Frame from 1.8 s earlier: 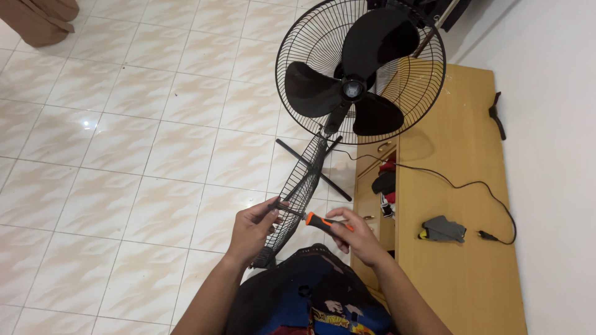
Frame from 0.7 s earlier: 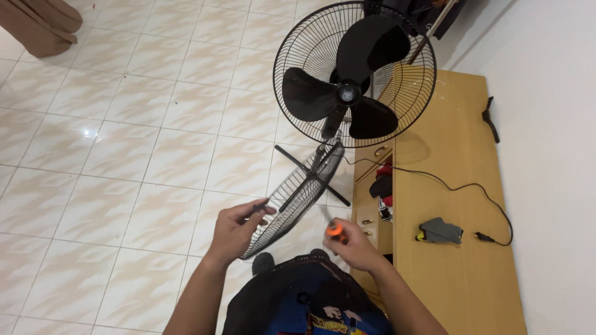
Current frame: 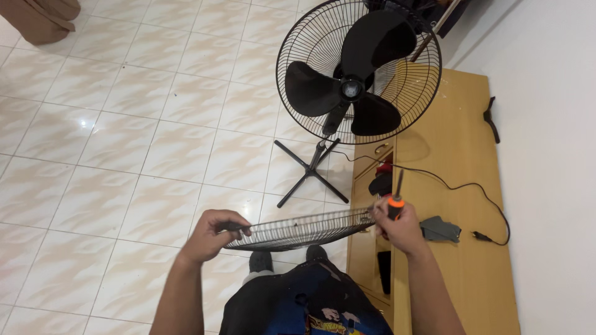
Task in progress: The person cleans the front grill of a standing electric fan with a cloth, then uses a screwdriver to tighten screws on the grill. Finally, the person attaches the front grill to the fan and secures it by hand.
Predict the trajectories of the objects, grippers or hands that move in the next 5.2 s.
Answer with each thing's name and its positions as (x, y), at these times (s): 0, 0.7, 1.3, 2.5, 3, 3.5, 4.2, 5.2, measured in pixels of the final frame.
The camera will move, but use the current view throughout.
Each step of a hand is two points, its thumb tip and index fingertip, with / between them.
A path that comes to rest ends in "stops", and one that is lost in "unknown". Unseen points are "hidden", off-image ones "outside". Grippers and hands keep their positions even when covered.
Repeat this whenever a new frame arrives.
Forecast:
black wire front fan grill: (303, 231) (308, 226) (305, 221) (300, 202) (297, 198) (294, 200) (289, 194) (292, 199)
orange and black screwdriver: (396, 202) (343, 223) (357, 208) (312, 226) (311, 224) (313, 221) (306, 222) (310, 227)
left hand: (239, 234)/(250, 226) (316, 246)/(319, 233) (292, 215)/(293, 205) (282, 207)/(284, 195) (276, 208)/(279, 194) (275, 208)/(275, 196) (268, 205)/(267, 194) (270, 210)/(269, 199)
right hand: (375, 213)/(387, 217) (326, 237)/(336, 235) (338, 221)/(343, 217) (310, 236)/(311, 219) (322, 225)/(320, 223) (325, 229)/(325, 219) (320, 227)/(317, 220) (320, 236)/(319, 226)

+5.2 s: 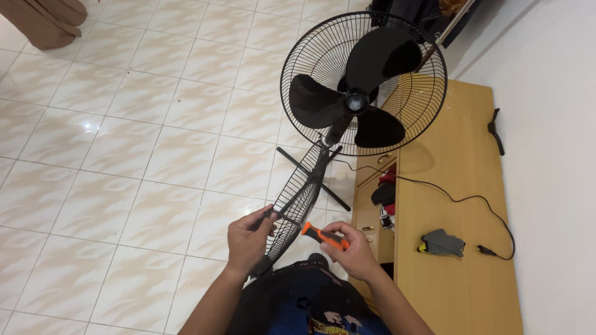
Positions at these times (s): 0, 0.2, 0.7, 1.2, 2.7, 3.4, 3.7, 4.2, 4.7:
black wire front fan grill: (296, 205) (299, 203) (297, 203) (301, 209) (302, 199) (304, 227) (314, 223) (303, 225) (304, 219)
orange and black screwdriver: (314, 233) (315, 231) (314, 233) (313, 235) (385, 210) (383, 217) (349, 226) (347, 226) (336, 238)
left hand: (274, 216)/(273, 204) (276, 219)/(276, 206) (279, 217)/(278, 206) (285, 218)/(280, 206) (254, 215)/(249, 222) (249, 237)/(244, 229) (312, 254)/(312, 230) (313, 239)/(312, 232) (283, 224)/(286, 221)
right hand: (323, 243)/(323, 233) (325, 243)/(324, 231) (320, 246)/(325, 235) (317, 244)/(319, 241) (368, 206)/(370, 209) (357, 225)/(366, 226) (328, 233)/(341, 235) (325, 232)/(337, 236) (331, 247)/(333, 245)

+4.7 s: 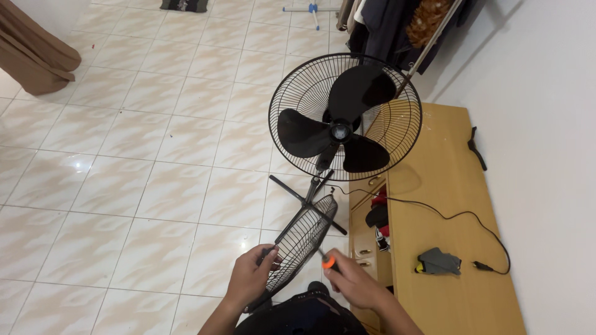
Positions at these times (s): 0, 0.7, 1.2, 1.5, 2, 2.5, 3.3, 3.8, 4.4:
black wire front fan grill: (296, 245) (296, 239) (297, 237) (297, 236) (295, 235) (293, 235) (296, 233) stops
orange and black screwdriver: (329, 262) (312, 267) stops
right hand: (324, 270)/(326, 269) (309, 278)/(308, 262) (308, 279)/(311, 258) (316, 278)/(315, 265) (316, 278)/(320, 264) (319, 278)/(322, 263) (314, 269)/(313, 261) (313, 274)/(317, 263) (309, 273)/(311, 267)

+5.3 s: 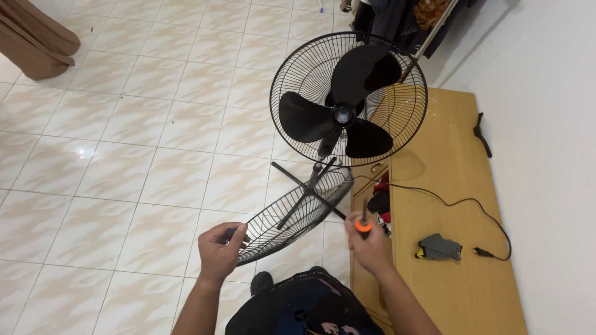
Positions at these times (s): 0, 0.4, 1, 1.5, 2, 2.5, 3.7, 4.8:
black wire front fan grill: (291, 216) (300, 236) (312, 234) (306, 245) (291, 213) (294, 202) (296, 220) (295, 219)
orange and black screwdriver: (364, 225) (392, 213) (338, 240) (343, 239) (334, 235) (305, 248) stops
left hand: (245, 227)/(247, 228) (238, 238)/(239, 241) (296, 263)/(292, 234) (304, 249)/(304, 244) (258, 217)/(263, 211) (263, 221)/(268, 209) (274, 229)/(277, 221) (275, 231)/(276, 220)
right hand: (346, 225)/(346, 223) (374, 210)/(381, 217) (319, 247)/(337, 245) (324, 242)/(332, 237) (333, 258)/(331, 228) (310, 261)/(307, 240) (316, 256)/(316, 243) (312, 258)/(313, 249)

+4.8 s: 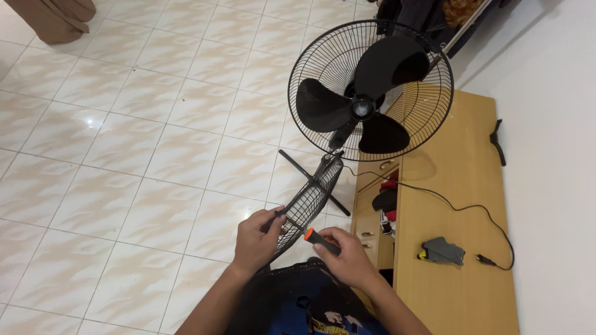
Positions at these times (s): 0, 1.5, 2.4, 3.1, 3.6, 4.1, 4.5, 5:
black wire front fan grill: (304, 208) (308, 208) (311, 213) (313, 222) (317, 240) (307, 222) (308, 220) (307, 217)
orange and black screwdriver: (313, 237) (315, 239) (412, 208) (387, 225) (378, 231) (334, 249) (320, 247) (317, 245)
left hand: (283, 218)/(285, 207) (289, 219)/(288, 214) (241, 218)/(234, 228) (269, 236)/(264, 225) (303, 247)/(300, 248) (286, 227)/(287, 230) (291, 225)/(292, 226) (289, 222)/(291, 226)
right hand: (317, 249)/(318, 240) (313, 244)/(309, 240) (393, 202)/(397, 207) (356, 236)/(376, 235) (354, 232)/(368, 236) (325, 258)/(331, 257) (313, 254)/(314, 239) (315, 250)/(312, 248)

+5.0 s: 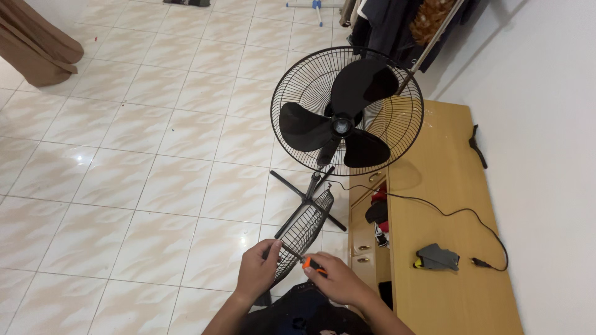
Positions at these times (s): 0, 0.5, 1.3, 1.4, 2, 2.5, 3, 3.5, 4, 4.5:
black wire front fan grill: (298, 234) (287, 232) (293, 234) (294, 233) (312, 239) (334, 234) (320, 218) (299, 214) (300, 225) (282, 225)
orange and black screwdriver: (309, 262) (308, 261) (309, 263) (314, 264) (380, 257) (420, 295) (428, 299) stops
left hand: (281, 242)/(284, 245) (273, 239)/(277, 234) (278, 242)/(282, 237) (280, 241)/(280, 237) (284, 238)/(281, 242) (296, 229)/(294, 234) (259, 216)/(262, 222) (221, 215)/(228, 226) (213, 209)/(217, 223) (203, 200)/(208, 207)
right hand: (308, 267)/(306, 266) (307, 270)/(304, 254) (306, 271)/(306, 262) (310, 273)/(311, 266) (372, 261)/(377, 258) (415, 298)/(422, 299) (388, 257)/(400, 254) (363, 235)/(368, 227) (399, 218)/(398, 204) (379, 215)/(370, 217)

